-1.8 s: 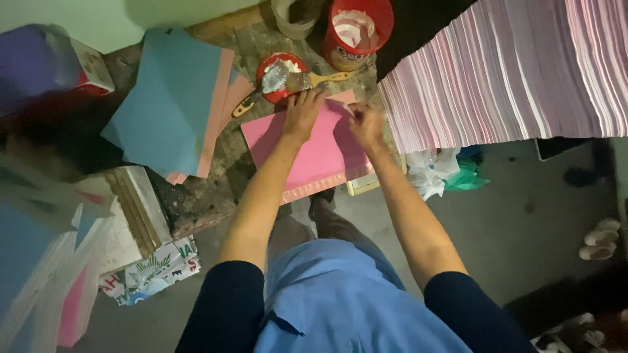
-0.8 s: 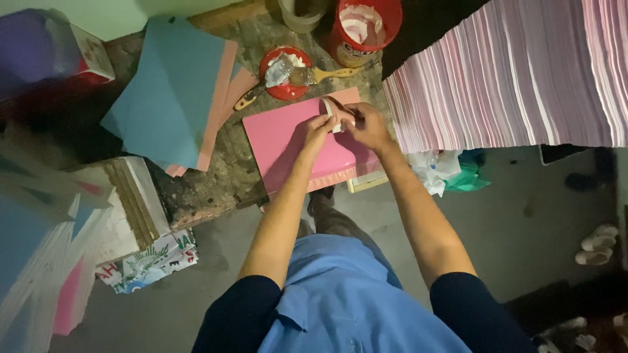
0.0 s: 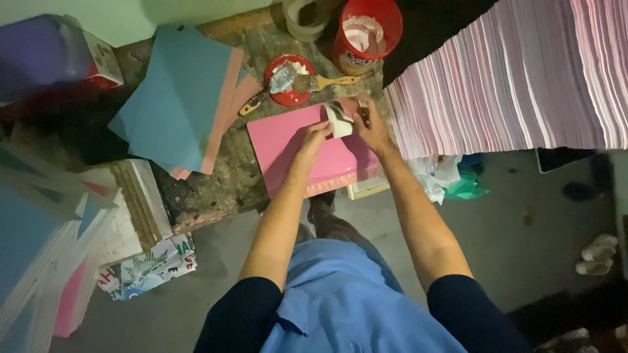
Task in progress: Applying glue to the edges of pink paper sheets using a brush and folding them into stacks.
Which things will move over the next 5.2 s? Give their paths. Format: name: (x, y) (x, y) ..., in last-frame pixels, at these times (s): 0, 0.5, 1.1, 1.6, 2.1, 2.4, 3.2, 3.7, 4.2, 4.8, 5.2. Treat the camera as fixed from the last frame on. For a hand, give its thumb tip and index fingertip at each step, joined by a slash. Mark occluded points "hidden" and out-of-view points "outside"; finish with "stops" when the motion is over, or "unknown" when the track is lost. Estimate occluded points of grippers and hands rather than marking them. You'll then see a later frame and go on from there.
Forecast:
right hand: (354, 113)/(357, 96) (352, 115)/(349, 114) (347, 121)/(347, 110) (340, 127)/(340, 115) (340, 126)/(343, 114) (350, 122)/(343, 119) (347, 113)/(352, 124) (344, 127)/(345, 121) (345, 125)/(361, 94) (345, 118)/(344, 112) (355, 111)/(353, 110)

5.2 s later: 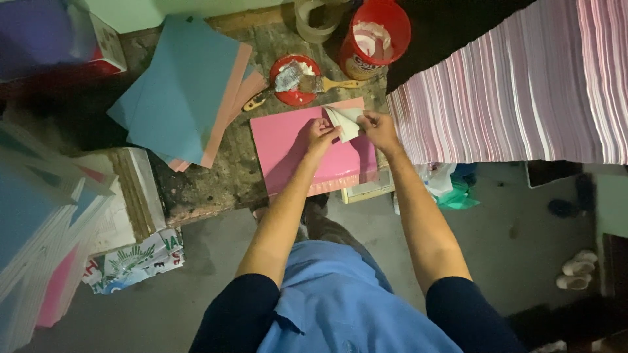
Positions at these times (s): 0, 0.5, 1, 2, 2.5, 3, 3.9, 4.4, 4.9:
left hand: (340, 126)/(328, 122) (339, 123)/(332, 114) (344, 125)/(333, 116) (346, 125)/(334, 117) (344, 126)/(333, 117) (347, 125)/(333, 116) (346, 117)/(334, 116) (344, 131)/(347, 114) (345, 132)/(344, 126)
right hand: (357, 117)/(355, 116) (351, 131)/(346, 120) (351, 127)/(345, 124) (350, 126)/(347, 122) (346, 123)/(344, 122) (347, 123)/(344, 122) (353, 116)/(351, 121) (361, 106)/(358, 112) (353, 118)/(356, 120)

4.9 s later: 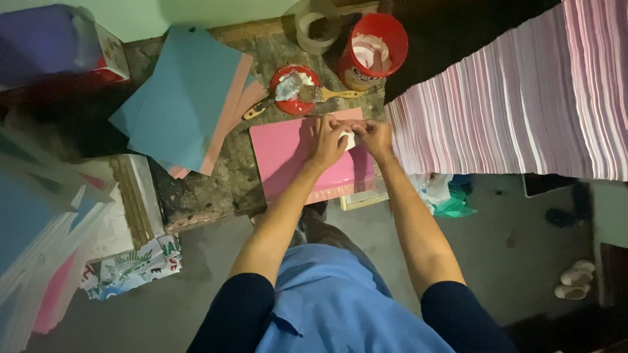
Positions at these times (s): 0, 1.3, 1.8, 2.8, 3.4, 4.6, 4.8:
left hand: (346, 139)/(346, 133) (346, 117)/(355, 109) (347, 119)/(353, 109) (349, 141)/(357, 124) (312, 171)/(321, 152) stops
right hand: (354, 125)/(357, 127) (369, 149)/(367, 163) (368, 149)/(366, 159) (372, 152)/(370, 163) (388, 166)/(372, 165) (357, 188)/(343, 187) (353, 189)/(345, 190)

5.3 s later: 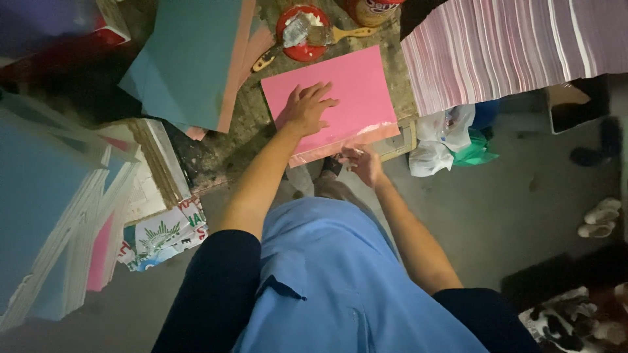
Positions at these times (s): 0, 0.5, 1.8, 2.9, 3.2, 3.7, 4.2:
left hand: (328, 124)/(335, 104) (323, 126)/(326, 99) (308, 133)/(315, 104) stops
right hand: (357, 144)/(344, 146) (345, 148)/(337, 152) (323, 157)/(315, 159) (307, 160)/(305, 165) (305, 162)/(310, 170) (301, 166)/(309, 167) (299, 165)/(303, 165)

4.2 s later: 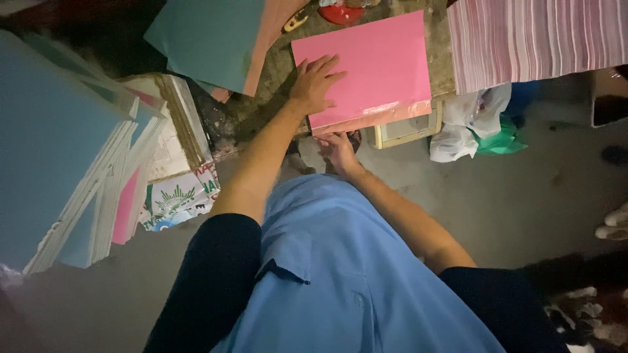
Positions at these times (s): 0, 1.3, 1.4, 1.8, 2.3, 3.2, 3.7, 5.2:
left hand: (334, 105)/(346, 71) (368, 130)/(371, 99) (376, 129)/(378, 101) (406, 116)/(411, 97) (409, 100)/(405, 94) (404, 112)/(407, 89) (416, 102)/(413, 88) (375, 118)/(367, 102)
right hand: (322, 137)/(325, 137) (431, 104)/(428, 106) (431, 103)/(428, 105) (436, 104)/(436, 94) (432, 93)/(436, 91) (429, 89)/(434, 91) (431, 91)/(435, 91) (376, 107)/(380, 107)

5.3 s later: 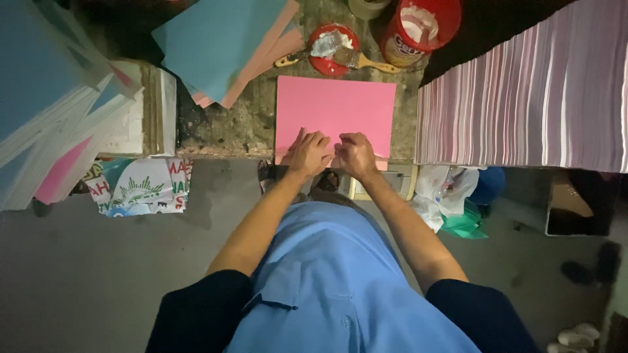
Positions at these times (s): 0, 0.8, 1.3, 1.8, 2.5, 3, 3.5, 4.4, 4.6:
left hand: (333, 157)/(329, 141) (336, 153)/(328, 142) (332, 144)/(330, 140) (341, 144)/(334, 135) (386, 157)/(385, 138) (387, 151)/(386, 139) (388, 149)/(386, 139) (343, 159)/(346, 127) (349, 155)/(351, 125)
right hand: (338, 149)/(339, 149) (338, 150)/(338, 145) (337, 143)/(341, 141) (387, 157)/(394, 146) (386, 152)/(389, 151) (388, 149)/(390, 148) (401, 146)/(401, 144) (359, 172)/(361, 150) (354, 175)/(353, 154)

